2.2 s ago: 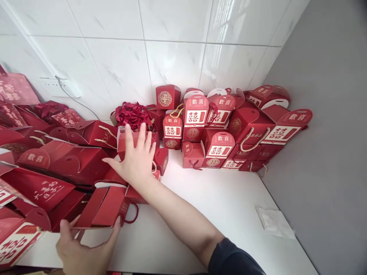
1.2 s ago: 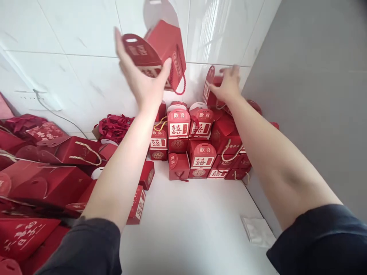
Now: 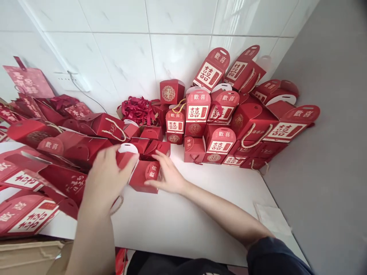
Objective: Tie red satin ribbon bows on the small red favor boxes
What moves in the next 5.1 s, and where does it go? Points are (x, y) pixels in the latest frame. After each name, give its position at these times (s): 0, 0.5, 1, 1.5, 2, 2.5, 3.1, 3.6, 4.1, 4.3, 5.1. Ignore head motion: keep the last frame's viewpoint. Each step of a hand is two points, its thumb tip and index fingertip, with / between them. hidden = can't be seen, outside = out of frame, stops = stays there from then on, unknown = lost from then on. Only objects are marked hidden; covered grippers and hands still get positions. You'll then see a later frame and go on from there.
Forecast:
red double-happiness box with white-lined flap: (145, 176) (152, 180) (231, 180) (272, 174) (264, 174) stops
red favor box with white-lined arched flap: (125, 158) (133, 164) (208, 175) (244, 167) (236, 167) stops
small red favor box with red cord: (159, 150) (159, 150) (159, 150) (159, 150) (159, 150) (170, 150) (171, 145) stops
small red favor box with petal top: (138, 145) (138, 145) (138, 145) (138, 145) (140, 147) (150, 150) (145, 155) (153, 150) (150, 151) stops
red petal-top box with gold cord: (97, 201) (97, 201) (97, 201) (97, 201) (97, 201) (97, 201) (97, 201) (97, 203) (97, 204) (105, 209) (213, 171)
flat red gift bag with couple illustration: (66, 183) (66, 183) (66, 183) (66, 183) (66, 183) (66, 183) (66, 183) (66, 183) (66, 183) (66, 183) (134, 178)
left hand: (137, 154)/(122, 144) (142, 176)/(129, 162) (199, 205)/(199, 175) (237, 175)/(235, 157) (147, 139)/(140, 133) (157, 150)/(150, 143) (125, 172)/(117, 161) unknown
right hand: (147, 183)/(154, 153) (164, 200)/(155, 167) (247, 194)/(233, 175) (249, 175)/(258, 163) (191, 172)/(189, 159) (168, 154)/(165, 144) (151, 165)/(151, 154) (159, 154)/(153, 148) (150, 153)/(142, 147) (143, 159)/(141, 148) (215, 178)/(205, 164)

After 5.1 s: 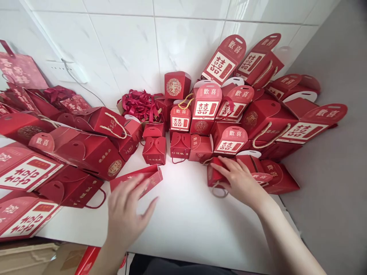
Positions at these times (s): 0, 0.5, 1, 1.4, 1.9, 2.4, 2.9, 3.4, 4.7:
small red favor box with petal top: (155, 150) (155, 150) (155, 150) (153, 151) (168, 175) (179, 162) stops
flat red gift bag with couple illustration: (138, 180) (160, 194) (173, 232) stops
red petal-top box with gold emblem: (103, 158) (103, 158) (103, 158) (99, 158) (122, 171) (202, 168) stops
small red favor box with gold emblem: hidden hidden hidden hidden hidden (108, 167) (105, 168) (186, 141) (205, 135)
left hand: (153, 197)/(148, 182) (148, 202)/(141, 185) (101, 172)/(73, 157) (104, 158)/(66, 146) (124, 178)/(111, 158) (177, 173)/(174, 149) (109, 175)/(106, 174) (177, 152)/(181, 150) (130, 148)/(105, 139)
right hand: (223, 180)/(212, 165) (179, 206)/(179, 170) (201, 241)/(179, 191) (153, 157)/(154, 140) (165, 187)/(159, 172) (209, 173)/(199, 163) (180, 175)/(173, 167) (216, 157)/(210, 145) (202, 157)/(195, 150)

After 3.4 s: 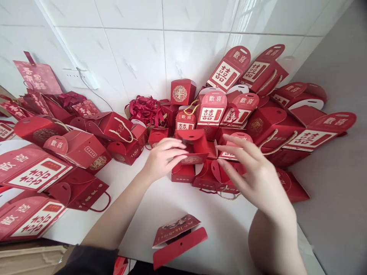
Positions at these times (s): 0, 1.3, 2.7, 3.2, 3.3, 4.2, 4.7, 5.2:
small red favor box with gold emblem: (193, 146) (211, 140) stops
small red favor box with gold emblem: (125, 150) (127, 151) (164, 160) stops
red favor box with gold rope handle: (115, 128) (115, 128) (123, 150) (125, 150) (125, 143) (189, 135) stops
small red box with white-edged flap: (139, 133) (139, 133) (139, 133) (139, 133) (139, 133) (138, 133) (136, 135) (137, 142)
left hand: (183, 157)/(188, 155) (136, 151)/(113, 142) (117, 160)/(116, 161) (127, 156)/(125, 157) (127, 154)/(125, 152) (147, 133)/(132, 121) (139, 141)/(121, 125) (125, 144)/(126, 137)
right hand: (223, 162)/(217, 150) (208, 162)/(202, 155) (216, 161)/(210, 157) (218, 160)/(212, 157) (219, 160)/(213, 156) (224, 159)/(219, 155) (222, 159)/(217, 155) (235, 157)/(231, 154)

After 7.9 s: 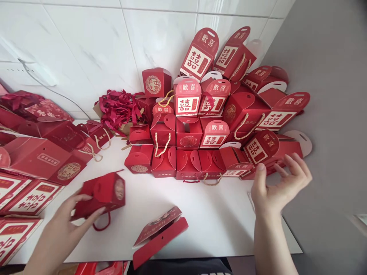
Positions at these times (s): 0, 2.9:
left hand: (102, 207)/(90, 195) (166, 191)/(167, 143)
right hand: (257, 166)/(284, 154) (177, 201)/(200, 128)

